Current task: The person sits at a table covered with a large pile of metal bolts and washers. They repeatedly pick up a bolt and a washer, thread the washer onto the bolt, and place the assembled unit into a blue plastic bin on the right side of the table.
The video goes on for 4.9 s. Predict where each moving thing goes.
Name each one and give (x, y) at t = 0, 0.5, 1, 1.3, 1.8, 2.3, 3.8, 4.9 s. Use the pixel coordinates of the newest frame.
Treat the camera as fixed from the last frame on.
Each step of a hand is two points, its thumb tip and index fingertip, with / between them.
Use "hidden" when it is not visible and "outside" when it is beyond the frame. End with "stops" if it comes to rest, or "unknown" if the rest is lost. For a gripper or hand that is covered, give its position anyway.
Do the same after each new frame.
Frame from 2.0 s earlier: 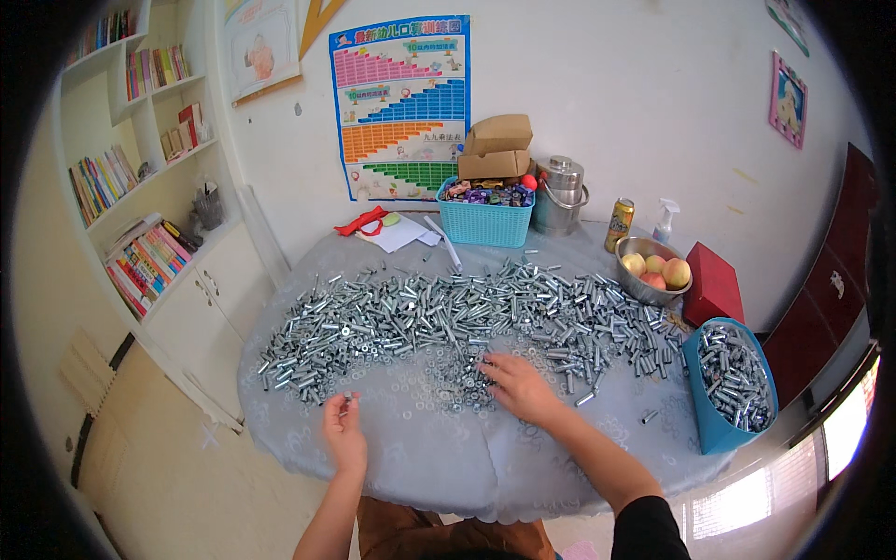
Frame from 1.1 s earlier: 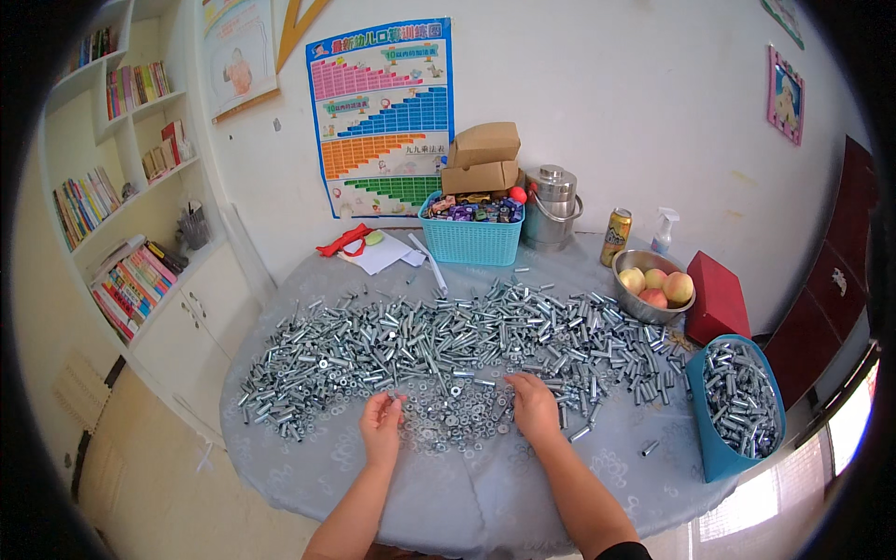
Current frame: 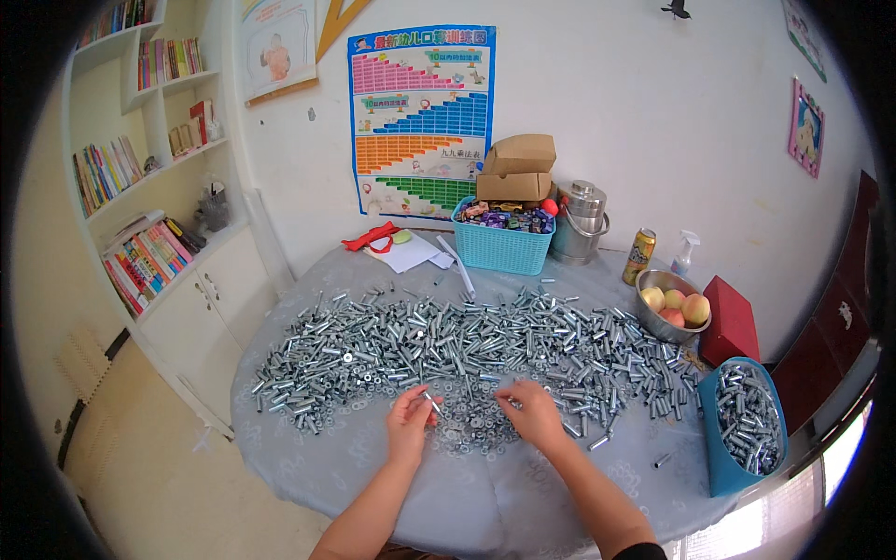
silver bolt: (430, 400) (435, 399) (429, 398) (432, 399) (438, 399) (446, 404) (464, 415) (464, 410)
small metal washer: hidden hidden hidden hidden (501, 374) (509, 399) (481, 415) hidden
left hand: (429, 403)/(427, 388) (431, 399)/(430, 386) (425, 396)/(424, 384) (427, 397)/(425, 384) (435, 400)/(434, 388) (442, 404)/(442, 396) (450, 416)/(454, 408) (450, 413)/(456, 409)
right hand: (499, 402)/(500, 396) (492, 369)/(499, 365) (467, 399)/(474, 390) (489, 380)/(492, 370) (508, 379)/(508, 372) (518, 408)/(513, 399) (489, 424)/(487, 412) (500, 445)/(497, 440)

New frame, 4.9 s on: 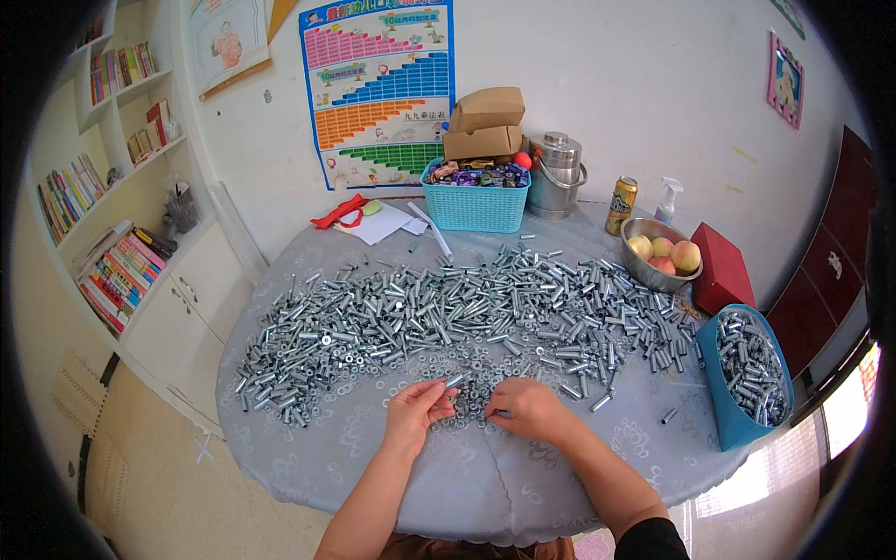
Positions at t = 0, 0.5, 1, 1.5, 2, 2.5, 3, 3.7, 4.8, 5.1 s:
silver bolt: (452, 382) (465, 395) (464, 394) (450, 393) (454, 394) (473, 399) (467, 391) (468, 394) hidden hidden
small metal washer: (487, 413) (485, 386) (477, 386) hidden hidden hidden hidden hidden hidden hidden
small metal nut: hidden hidden hidden (497, 417) (495, 382) (488, 397) (481, 387) (480, 393) hidden hidden
left hand: (437, 387)/(444, 381) (449, 395)/(456, 393) (445, 393)/(453, 395) (435, 388)/(444, 386) (439, 390)/(449, 388) (453, 396)/(461, 394) (447, 392)/(454, 388) (453, 395)/(459, 390) (425, 379)/(428, 377) (429, 380)/(433, 379)
right hand: (495, 416)/(492, 411) (489, 389)/(488, 386) (488, 391)/(485, 386) (500, 425)/(501, 413) (497, 393)/(496, 378) (494, 395)/(494, 391) (498, 384)/(488, 385) (485, 395)/(479, 387) (523, 377)/(521, 366) (549, 370)/(555, 358)

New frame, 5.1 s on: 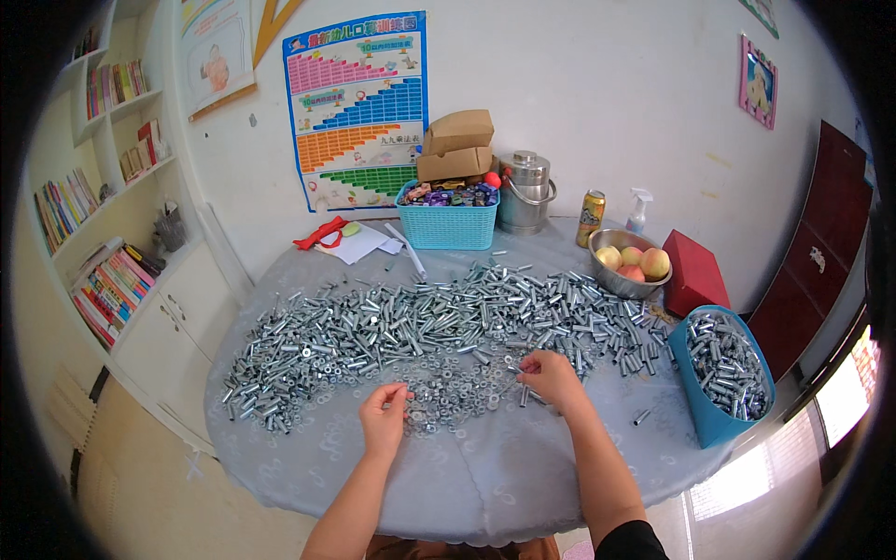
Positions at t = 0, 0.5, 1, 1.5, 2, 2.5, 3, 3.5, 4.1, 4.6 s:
silver bolt: (409, 395) (421, 399) (439, 399) (434, 399) (444, 407) (439, 392) (431, 391) (433, 392) (441, 401) (435, 392)
silver metal sleeve: (524, 368) (500, 389) (449, 400) (440, 402) (447, 407) (443, 391) (435, 389) (436, 392) (444, 399) (437, 391)
small metal washer: hidden hidden hidden hidden hidden hidden (460, 417) (467, 390) (458, 392) hidden
left hand: (403, 389)/(407, 388) (421, 398)/(421, 390) (438, 408)/(438, 395) (430, 404)/(429, 395) (446, 414)/(440, 402) (428, 401)/(429, 393) (421, 397)/(422, 390) (420, 398)/(424, 394) (425, 402)/(431, 401) (421, 399)/(426, 395)
right hand: (519, 377)/(524, 366) (497, 399)/(505, 390) (456, 402)/(453, 397) (452, 414)/(446, 400) (450, 405)/(440, 397) (468, 394)/(463, 388) (464, 421)/(463, 413) (469, 391)/(467, 394) (463, 393)/(463, 387) (513, 355)/(510, 350)

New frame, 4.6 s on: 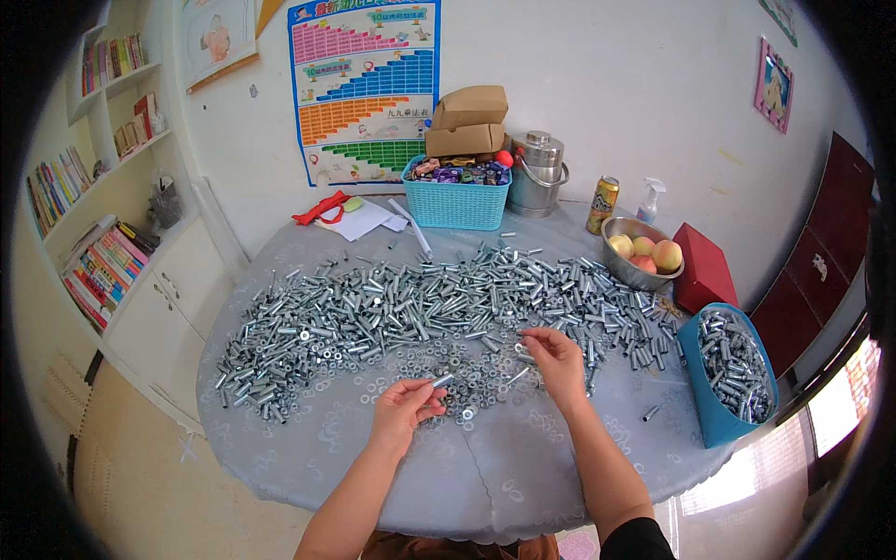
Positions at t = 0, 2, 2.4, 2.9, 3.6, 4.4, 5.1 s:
silver bolt: (441, 381) (449, 388) (450, 389) (453, 394) (448, 384) (447, 389) hidden
silver metal sleeve: (444, 379) (452, 387) (453, 389) (455, 394) (449, 384) (448, 389) hidden
small metal nut: hidden (481, 391) (470, 380) (469, 393) (462, 380) (460, 389) hidden
right hand: (525, 344)/(521, 338) (482, 401)/(484, 386) (475, 391)/(471, 378) (474, 392)/(482, 399) (481, 388)/(469, 382) (467, 388)/(462, 384) (551, 339)/(551, 329)

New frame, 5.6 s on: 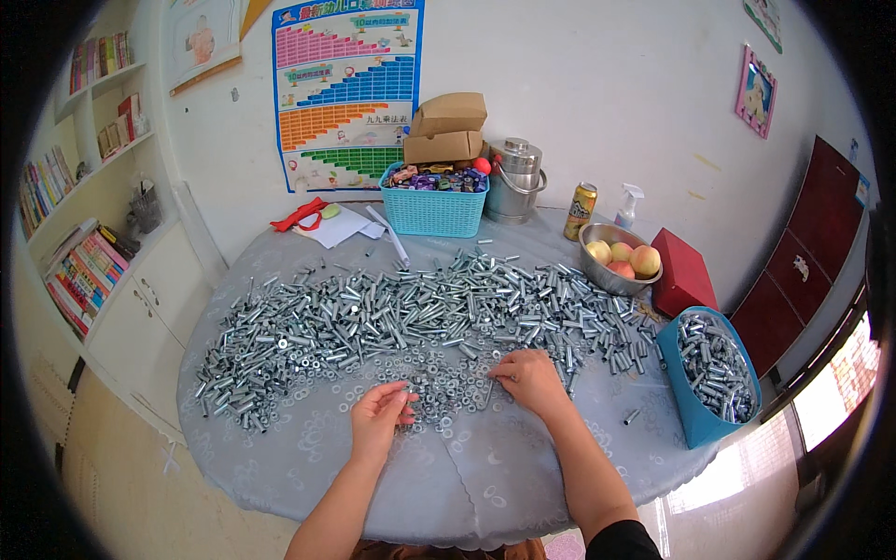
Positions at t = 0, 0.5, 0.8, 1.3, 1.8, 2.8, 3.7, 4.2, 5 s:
silver bolt: (409, 389) (410, 390) (410, 392) (427, 397) (414, 390) (420, 396) (417, 387) (419, 387) (435, 397)
silver metal sleeve: hidden (499, 381) (497, 381) (461, 376) (421, 391) (424, 397) (421, 384) (423, 384) (440, 395)
small metal washer: hidden hidden hidden hidden hidden hidden hidden (449, 416) (450, 388)
left hand: (403, 395)/(405, 385) (405, 396)/(408, 386) (407, 396)/(410, 386) (425, 404)/(423, 388) (409, 396)/(411, 388) (422, 401)/(418, 391) (408, 394)/(412, 387) (408, 395)/(411, 388) (420, 403)/(426, 397)
right hand: (505, 378)/(495, 369) (503, 384)/(492, 377) (504, 387)/(494, 381) (473, 376)/(469, 372) (453, 390)/(453, 383) (443, 406)/(438, 382) (458, 390)/(451, 384) (454, 419)/(451, 411) (456, 391)/(453, 383)

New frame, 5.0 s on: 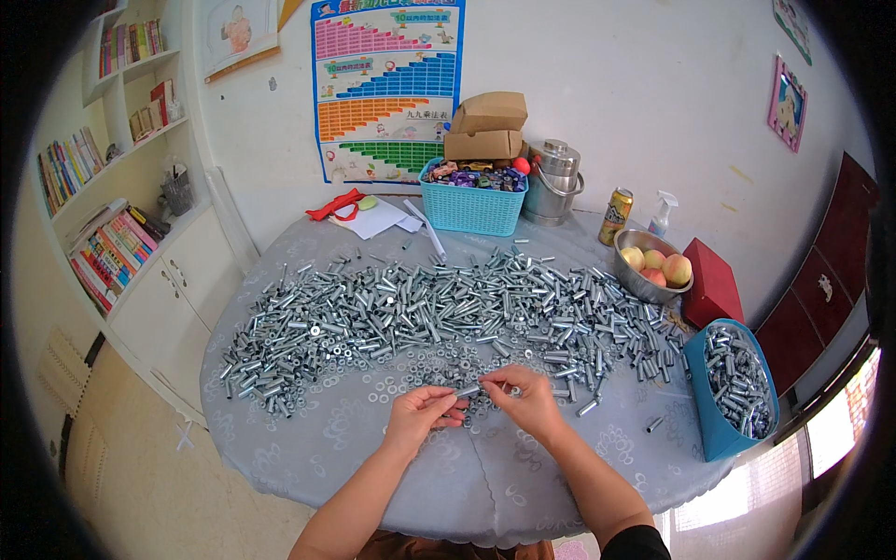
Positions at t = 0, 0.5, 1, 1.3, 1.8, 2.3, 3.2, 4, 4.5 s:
small metal washer: hidden hidden (518, 379) (506, 373) (484, 388) hidden hidden hidden hidden
small metal nut: hidden hidden hidden hidden hidden (479, 410) (476, 382) stops
right hand: (488, 387)/(485, 379) (521, 359)/(520, 349) (525, 382)/(526, 376) (512, 378)/(515, 374) (487, 395)/(488, 383) (483, 417)/(481, 405) (483, 389)/(478, 373) (492, 377)/(480, 393) (493, 377)/(477, 380)

